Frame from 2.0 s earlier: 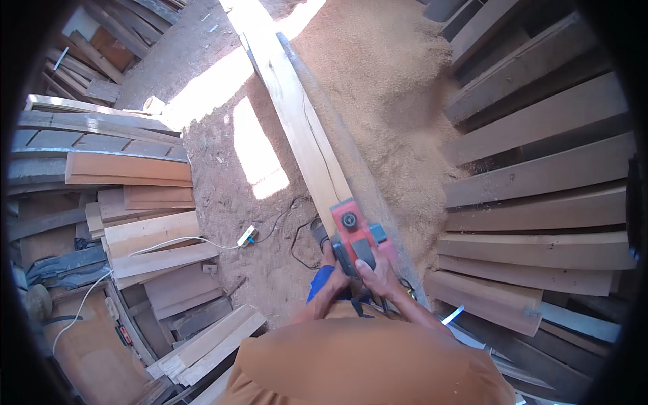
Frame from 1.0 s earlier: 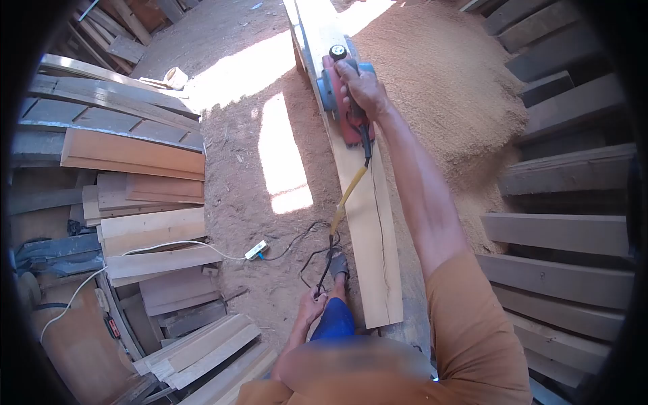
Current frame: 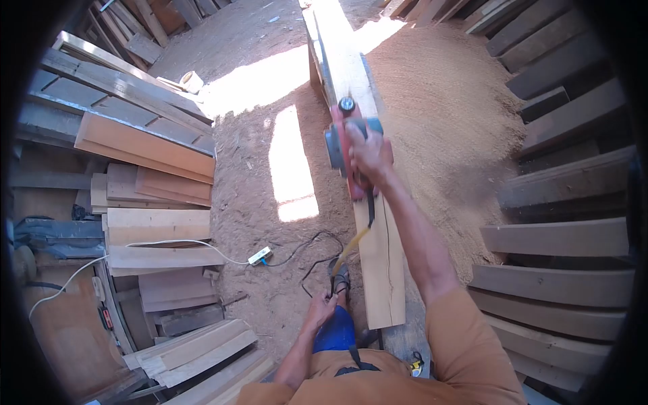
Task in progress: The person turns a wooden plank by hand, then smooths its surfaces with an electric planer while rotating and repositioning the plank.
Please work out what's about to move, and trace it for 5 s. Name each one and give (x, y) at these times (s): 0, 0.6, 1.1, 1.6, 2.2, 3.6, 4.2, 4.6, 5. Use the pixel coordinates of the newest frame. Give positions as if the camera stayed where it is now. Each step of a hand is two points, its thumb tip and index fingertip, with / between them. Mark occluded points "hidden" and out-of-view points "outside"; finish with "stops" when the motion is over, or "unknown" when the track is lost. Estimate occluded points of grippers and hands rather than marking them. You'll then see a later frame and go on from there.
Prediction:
red and blue electric planer: (354, 145) (367, 141) (410, 322) (395, 168) (394, 347) (403, 227) (370, 90) (391, 220) (386, 277)
black power cord with yellow wrap: (338, 263) (338, 259) (350, 345) (337, 275) (345, 353) (342, 278) (352, 201) (353, 278) (352, 333)
left hand: (336, 296)/(331, 298) (326, 305)/(321, 307) (326, 338)/(325, 334) (324, 316)/(317, 318) (324, 347)/(321, 345) (329, 273)/(338, 276) (371, 267)/(360, 254) (343, 271)/(358, 262) (334, 313)/(343, 318)
right hand: (347, 125)/(349, 144) (366, 120)/(368, 141) (408, 342)/(408, 329) (390, 145)/(389, 164) (389, 367)/(391, 350) (400, 224)/(396, 225) (365, 66)/(366, 85) (387, 221)/(384, 220) (381, 298)/(383, 285)

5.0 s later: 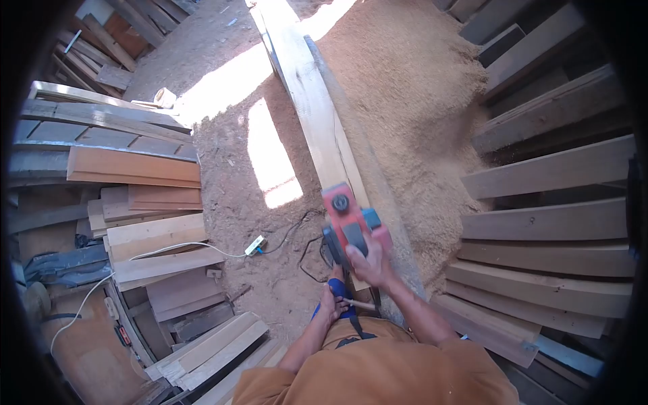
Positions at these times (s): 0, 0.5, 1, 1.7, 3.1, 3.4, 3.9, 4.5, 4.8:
red and blue electric planer: (352, 231) (357, 171) (429, 284) (402, 280) (401, 280) (404, 282) (403, 283) (404, 284) (401, 280)
long pale cracked wooden plank: (323, 137) (323, 137) (323, 156) (314, 143) (316, 162) (316, 171) (258, 128) (301, 160) (296, 169)
black power cord with yellow wrap: (346, 301) (363, 290) (405, 345) hidden hidden hidden hidden hidden hidden
left hand: (324, 283)/(336, 287) (319, 251)/(321, 247) (357, 266)/(347, 260) (340, 281)/(317, 265) (331, 288)/(350, 269) (324, 314)/(374, 290) (230, 346)/(336, 306) (314, 318)/(360, 283) (307, 310)/(349, 283)
right hand: (349, 251)/(353, 240) (359, 153)/(354, 156) (425, 284)/(435, 261) (396, 289)/(399, 291) (395, 291)/(399, 295) (395, 294)/(396, 294) (395, 293)/(399, 293) (396, 296)/(398, 297) (395, 292)/(396, 292)

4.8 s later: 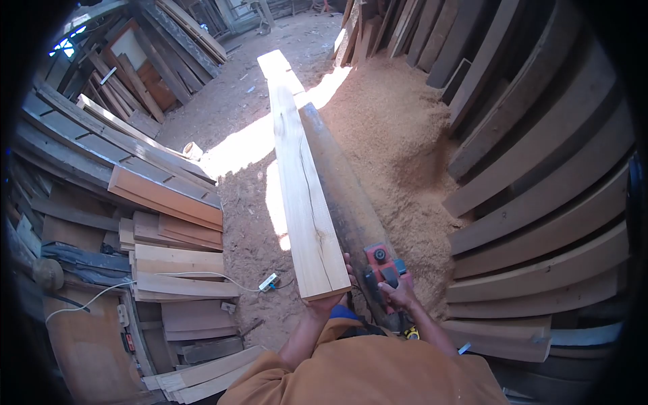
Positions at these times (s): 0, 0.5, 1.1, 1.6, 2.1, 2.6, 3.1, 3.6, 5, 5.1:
long pale cracked wooden plank: (301, 188) (315, 183) (311, 178) (313, 185) (309, 185) stops
left hand: (301, 266)/(332, 247) (333, 275)/(333, 260) (330, 278)/(329, 262) (339, 273)/(334, 266) (347, 285)/(319, 269) (347, 286)/(320, 273) (347, 286)/(319, 274) (345, 286)/(321, 275) (341, 287)/(318, 275) (336, 288)/(315, 276)

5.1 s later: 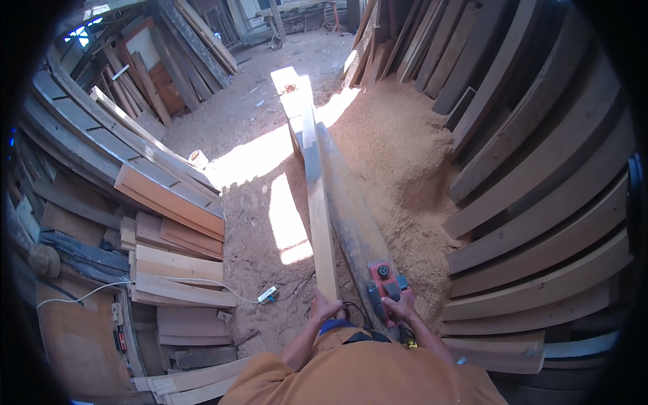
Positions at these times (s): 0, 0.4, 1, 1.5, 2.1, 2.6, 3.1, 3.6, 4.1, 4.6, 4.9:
long pale cracked wooden plank: (317, 200) (309, 200) (316, 203) (322, 195) (288, 142) (308, 145) (337, 120) (346, 119) (336, 130) (297, 144) (299, 144)
left hand: (339, 301)/(319, 289) (320, 304)/(305, 287) (324, 302)/(323, 290) (316, 281)/(333, 270) (246, 196)/(265, 167) (260, 194)/(281, 166) (302, 163)/(329, 144) (314, 153)/(341, 135) (300, 175)/(326, 155) (256, 190)/(275, 164) (262, 192)/(281, 167)

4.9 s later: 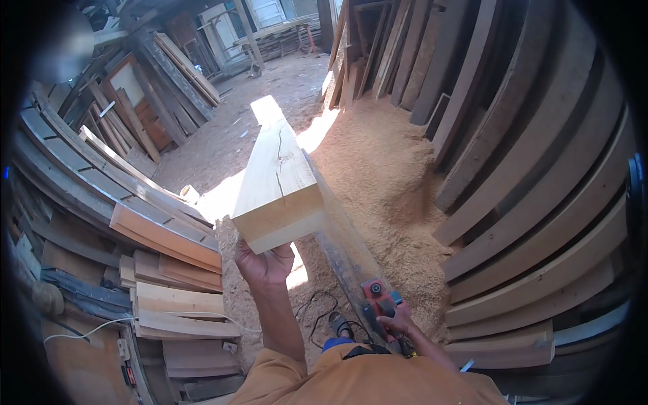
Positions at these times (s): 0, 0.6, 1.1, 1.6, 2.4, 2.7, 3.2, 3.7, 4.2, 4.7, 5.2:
red and blue electric planer: (381, 306) (407, 313) (382, 313) (350, 286) (297, 176) (308, 200) (366, 322) (323, 232) (290, 167) (318, 213) (362, 312)
long pale cracked wooden plank: (278, 176) (325, 228) (332, 234) stops
black power cord with yellow wrap: hidden hidden hidden (376, 363) (320, 265) (322, 293) (354, 369) (327, 306) (300, 217) (334, 278) (335, 286)
left hand: (240, 231)/(254, 206) (342, 293)/(351, 289) (354, 320)/(353, 312) (377, 369)/(378, 361) (320, 298)/(319, 298) (317, 318)/(315, 321) (335, 361)/(332, 360) (325, 305)/(334, 308) (342, 274)/(334, 271) (329, 287)/(331, 287) (371, 346)/(370, 345)
right hand: (379, 319)/(385, 316) (403, 321)/(405, 308) (384, 318)/(383, 319) (348, 292)/(354, 296) (293, 163)/(294, 170) (305, 190)/(309, 200) (367, 333)/(369, 324) (317, 230)/(324, 233) (283, 152)/(289, 164) (312, 205)/(317, 215) (361, 327)/(368, 322)

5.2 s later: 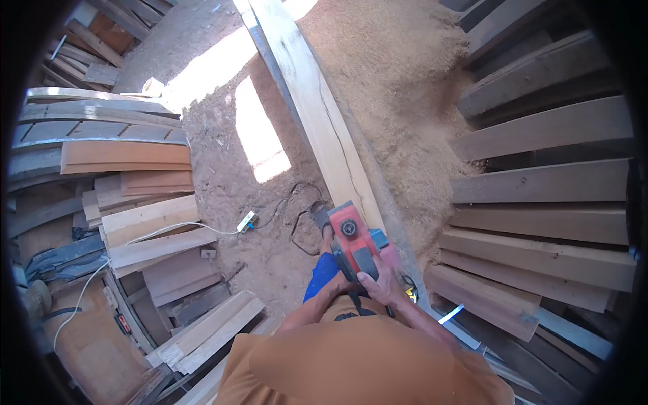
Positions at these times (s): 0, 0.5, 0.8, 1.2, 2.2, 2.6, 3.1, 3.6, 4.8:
red and blue electric planer: (359, 251) (285, 77) (267, 33) (288, 67) (315, 106) (308, 98) (364, 265) (294, 88) (367, 225)
black power cord with yellow wrap: (322, 193) (323, 202) (302, 152) (308, 194) (320, 220) (313, 215) (341, 287) (321, 186) (351, 272)
left hand: (362, 272)/(360, 268) (336, 244)/(336, 239) (311, 215)/(309, 212) (308, 238)/(308, 242) (315, 250)/(314, 251) (307, 251)/(305, 253) (324, 281)/(321, 278) (333, 211)/(323, 204) (331, 250)/(346, 252)
right hand: (359, 276)/(365, 263) (272, 62)/(281, 76) (253, 16)/(270, 25) (276, 51)/(284, 67) (305, 92)/(312, 108) (301, 83)/(302, 92) (364, 284)/(367, 268) (285, 75)/(293, 87) (366, 246)/(368, 233)

